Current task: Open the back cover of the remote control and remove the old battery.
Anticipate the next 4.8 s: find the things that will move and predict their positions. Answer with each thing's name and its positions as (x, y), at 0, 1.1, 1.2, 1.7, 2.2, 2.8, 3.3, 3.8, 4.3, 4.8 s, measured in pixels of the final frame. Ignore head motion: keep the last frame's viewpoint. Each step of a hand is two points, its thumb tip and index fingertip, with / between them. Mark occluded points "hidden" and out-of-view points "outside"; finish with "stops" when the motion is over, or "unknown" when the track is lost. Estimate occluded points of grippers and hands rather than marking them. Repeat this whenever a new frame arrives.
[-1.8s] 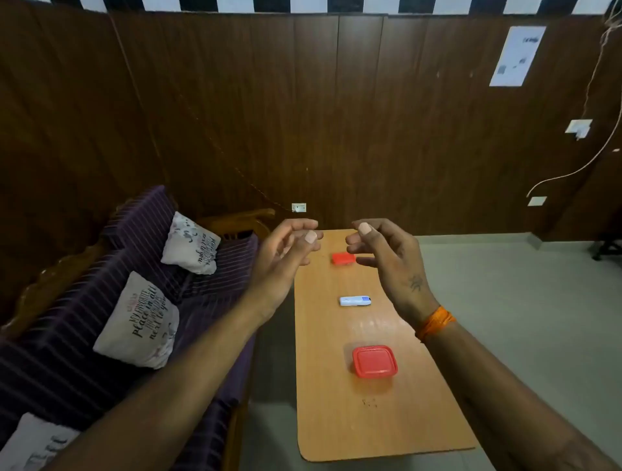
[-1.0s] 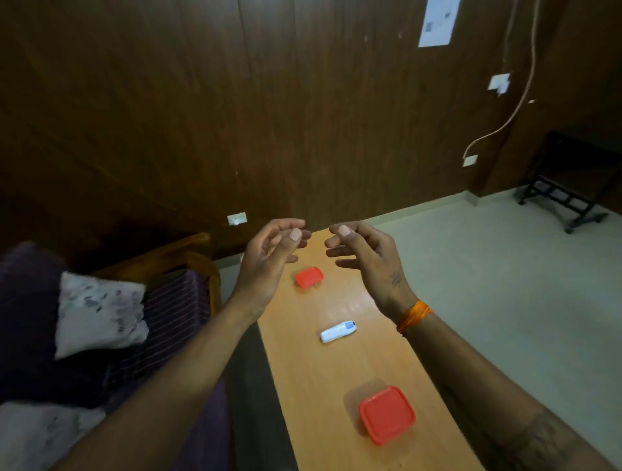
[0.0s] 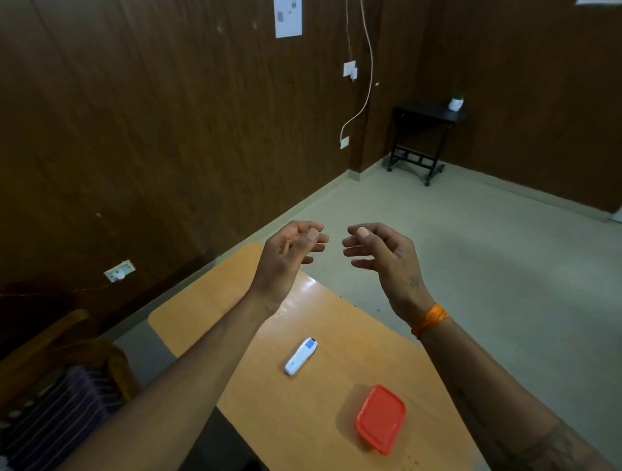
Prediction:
white remote control: (300, 356) (300, 356) (300, 356) (300, 356) (300, 356) (301, 355) (290, 363) (281, 378) stops
white battery cover: hidden (294, 364) (294, 364) (294, 364) (294, 364) (292, 365) (279, 375) (268, 391) stops
left hand: (311, 230)/(320, 227) (300, 241)/(308, 250) (300, 251)/(308, 260) (298, 312)/(302, 317) (283, 349)/(285, 353) (286, 358)/(293, 358) (280, 364)/(280, 370) (271, 378)/(273, 383) (271, 378)/(274, 378) (272, 370)/(273, 375)
right hand: (367, 228)/(352, 231) (330, 263)/(328, 260) (329, 273)/(327, 270) (321, 335)/(319, 330) (305, 366)/(304, 360) (298, 361)/(297, 365) (279, 374)/(287, 373) (272, 380)/(270, 386) (273, 378)/(271, 381) (273, 378)/(277, 379)

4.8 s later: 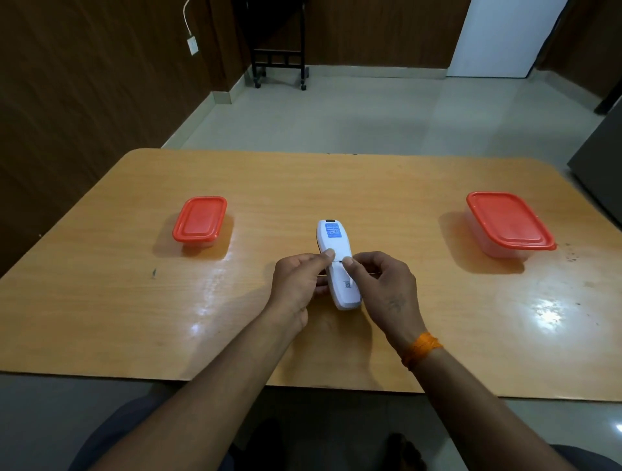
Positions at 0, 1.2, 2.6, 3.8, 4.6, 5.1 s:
white remote control: (338, 262) (326, 273) stops
white battery cover: (345, 286) (381, 267) stops
blue battery: hidden (328, 286) hidden (324, 262) stops
left hand: (332, 253)/(335, 264) (323, 264)/(311, 271) (338, 310)/(317, 249) (324, 266)/(321, 265) (320, 265)/(323, 265) (319, 269)/(320, 262)
right hand: (349, 257)/(351, 261) (369, 268)/(391, 271) (322, 279)/(323, 274) (331, 279)/(337, 264) (327, 287)/(325, 276) (327, 301)/(322, 294)

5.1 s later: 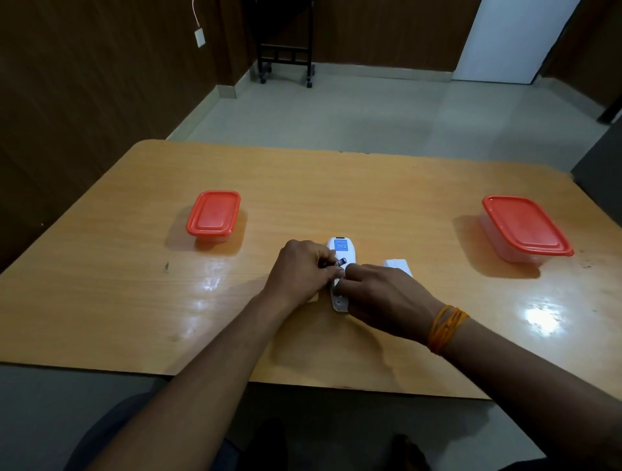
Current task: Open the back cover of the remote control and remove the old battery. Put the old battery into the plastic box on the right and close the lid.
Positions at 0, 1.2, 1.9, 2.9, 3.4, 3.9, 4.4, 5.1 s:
blue battery: (341, 261) (417, 299) (441, 305) (438, 308) stops
blue battery: hidden (449, 292) (463, 308) (473, 317) stops
large clear plastic box: (519, 244) (519, 244) (519, 244) (521, 245) (496, 244) (471, 259) (471, 251) (486, 251)
large red lid: (527, 225) (527, 225) (527, 225) (535, 225) (512, 222) (497, 238) (503, 230) (548, 215)
left hand: (337, 268)/(337, 261) (422, 306)/(411, 302) (451, 307)/(432, 313) (529, 265)/(506, 228) (510, 260)/(465, 204) (497, 268)/(443, 225) (498, 266)/(450, 222) (480, 277)/(437, 219)
right hand: (346, 301)/(341, 294) (450, 295)/(450, 296) (466, 311)/(469, 314) (539, 269)/(571, 245) (525, 250)/(531, 242) (479, 263)/(483, 248) (497, 240)/(489, 237) (555, 216)/(542, 219)

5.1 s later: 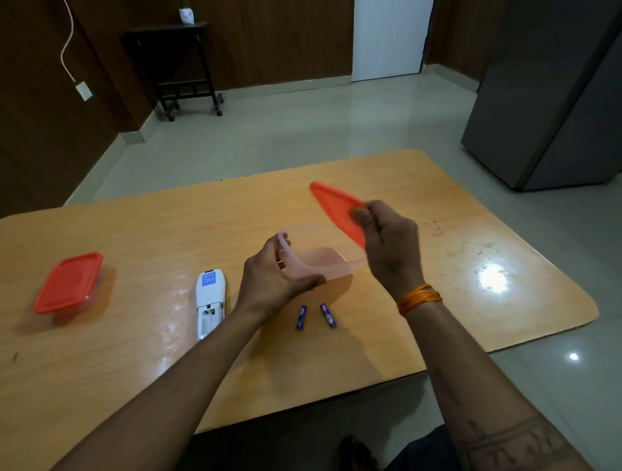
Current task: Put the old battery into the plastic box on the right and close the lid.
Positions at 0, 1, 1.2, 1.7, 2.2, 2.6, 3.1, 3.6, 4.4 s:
blue battery: (301, 317) (301, 317) (301, 317) (303, 314) (303, 263) (306, 259) (309, 254) (313, 249) hidden
blue battery: (328, 315) (328, 315) (328, 315) (323, 309) (330, 241) (332, 243) (333, 245) (335, 247) hidden
large clear plastic box: (321, 253) (324, 240) stops
large red lid: (340, 212) (388, 275) (378, 278) (378, 278) (378, 278) (378, 278) (378, 278) (387, 279) (390, 242)
left hand: (324, 277)/(286, 231) (331, 270)/(276, 234) (320, 279)/(284, 246) (304, 312)/(295, 313) (300, 268)/(299, 271) (306, 241)/(305, 238) (315, 235)/(316, 240) (369, 294)/(361, 266) (322, 243)/(338, 244)
right hand: (360, 208)/(358, 212) (412, 242)/(423, 245) (391, 240)/(398, 238) (324, 316)/(336, 316) (331, 246)/(336, 253) (338, 234)/(341, 230) (374, 230)/(376, 229) (409, 278)/(420, 277) (412, 250)/(410, 244)

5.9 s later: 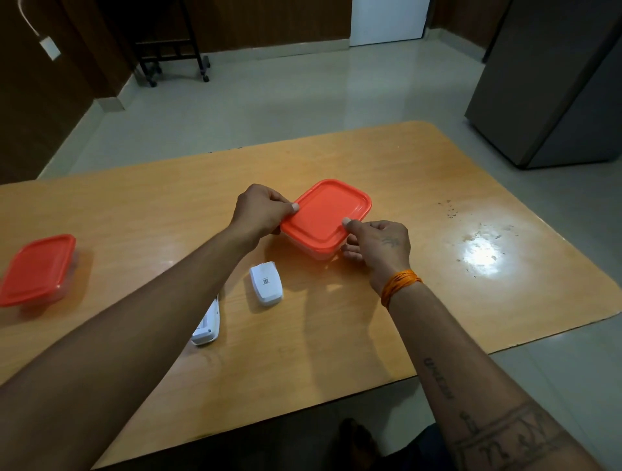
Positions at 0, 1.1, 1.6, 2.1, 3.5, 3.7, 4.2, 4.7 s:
large clear plastic box: (324, 236) (300, 235) (307, 260) (306, 258) (416, 153) (420, 145) (419, 140) (413, 132)
large red lid: (326, 215) (297, 215) (308, 248) (307, 246) (416, 135) (420, 127) (420, 123) (412, 117)
left hand: (296, 205)/(292, 211) (263, 194)/(278, 230) (271, 183)/(277, 236) (275, 183)/(274, 231) (407, 156)/(403, 147) (416, 142)/(410, 140) (418, 130)/(408, 132) (408, 137)/(407, 148)
right hand: (344, 221)/(352, 232) (321, 206)/(327, 220) (341, 190)/(329, 238) (342, 190)/(325, 236) (443, 148)/(444, 145) (446, 133)/(449, 133) (444, 126)/(453, 131) (442, 135)/(437, 137)

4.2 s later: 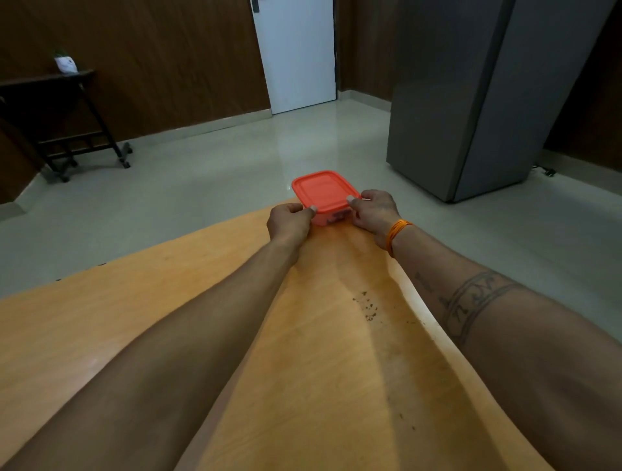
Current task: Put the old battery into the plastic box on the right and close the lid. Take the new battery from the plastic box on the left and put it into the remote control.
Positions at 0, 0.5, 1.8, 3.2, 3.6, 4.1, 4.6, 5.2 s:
large clear plastic box: (328, 210) (320, 201) (320, 201) (320, 201) (320, 201) (320, 201) (320, 201) hidden
left hand: (316, 206)/(308, 208) (283, 235)/(290, 244) unknown
right hand: (344, 196)/(360, 196) (325, 225)/(322, 226) outside unknown

